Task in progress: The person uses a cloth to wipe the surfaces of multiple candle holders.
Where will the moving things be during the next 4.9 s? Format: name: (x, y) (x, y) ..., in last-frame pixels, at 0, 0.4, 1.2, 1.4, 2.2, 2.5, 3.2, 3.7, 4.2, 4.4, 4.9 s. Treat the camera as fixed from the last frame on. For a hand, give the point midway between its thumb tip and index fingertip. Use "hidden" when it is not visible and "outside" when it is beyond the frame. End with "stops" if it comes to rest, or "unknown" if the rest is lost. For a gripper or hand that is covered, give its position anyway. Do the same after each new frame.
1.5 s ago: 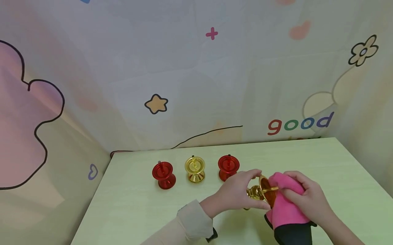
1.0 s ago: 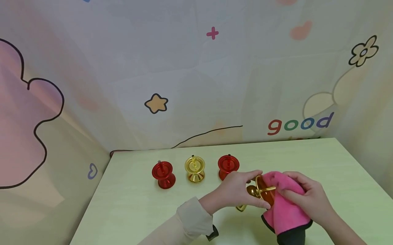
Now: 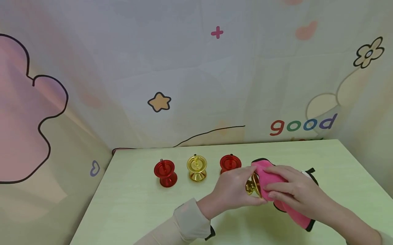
gold candle holder: (251, 186) (250, 186) (254, 188) (251, 192) (249, 192) (248, 192) (254, 193) (248, 190) (244, 192) (242, 196) (241, 192)
pink and black cloth: (286, 195) (286, 195) (292, 217) (293, 221) (293, 219) (291, 216) (290, 213) (289, 213) (290, 212) (290, 211) (285, 211)
left hand: (261, 181) (259, 180) (261, 187) (260, 187) (260, 186) (257, 185) (259, 183) (258, 184) (254, 183) (252, 189) (247, 184)
right hand: (263, 190) (260, 185) (263, 189) (261, 191) (260, 191) (255, 191) (254, 185) (254, 187) (252, 189) (249, 195) (251, 187)

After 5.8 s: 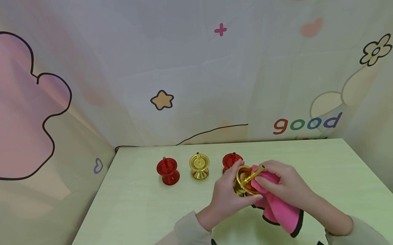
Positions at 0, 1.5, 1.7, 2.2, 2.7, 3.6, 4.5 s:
left hand: (250, 174) (249, 182) (247, 181) (248, 176) (250, 180) (248, 177) (247, 172)
right hand: (254, 173) (253, 184) (255, 183) (256, 176) (252, 180) (253, 176) (254, 174)

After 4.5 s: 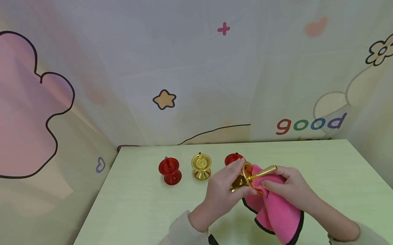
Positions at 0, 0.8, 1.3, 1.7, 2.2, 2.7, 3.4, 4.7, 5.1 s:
gold candle holder: (244, 180) (240, 184) (244, 176) (241, 187) (235, 181) (235, 171) (235, 169) (244, 173) (245, 181)
pink and black cloth: (278, 208) (280, 207) (273, 205) (281, 210) (274, 190) (258, 194) (251, 202) (259, 208) (263, 211)
left hand: (250, 173) (249, 175) (250, 172) (251, 184) (240, 170) (233, 158) (234, 160) (240, 162) (242, 166)
right hand: (257, 175) (254, 178) (253, 171) (252, 183) (264, 162) (256, 169) (243, 176) (255, 176) (257, 179)

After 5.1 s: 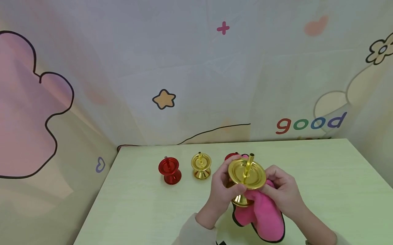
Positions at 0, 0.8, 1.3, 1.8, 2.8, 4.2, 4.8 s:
gold candle holder: (245, 181) (245, 175) (244, 184) (248, 179) (250, 181) (248, 177) (257, 195)
pink and black cloth: (263, 211) (261, 209) (267, 212) (266, 211) (271, 214) (265, 209) (283, 218)
left hand: (242, 166) (244, 161) (238, 165) (242, 165) (243, 166) (247, 167) (254, 177)
right hand: (256, 178) (255, 177) (258, 181) (259, 178) (262, 178) (260, 179) (272, 185)

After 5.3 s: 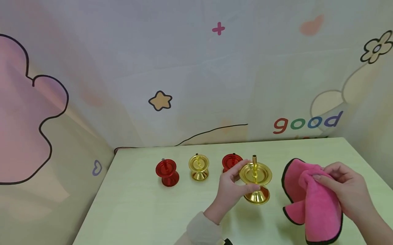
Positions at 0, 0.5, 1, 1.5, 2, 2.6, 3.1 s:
gold candle holder: (255, 181) (267, 179) (265, 178) (263, 173) (264, 170) (263, 168) (263, 166)
pink and black cloth: (315, 201) (330, 199) (342, 197) (316, 190) (311, 195) stops
left hand: (253, 168) (265, 167) (264, 166) (263, 161) stops

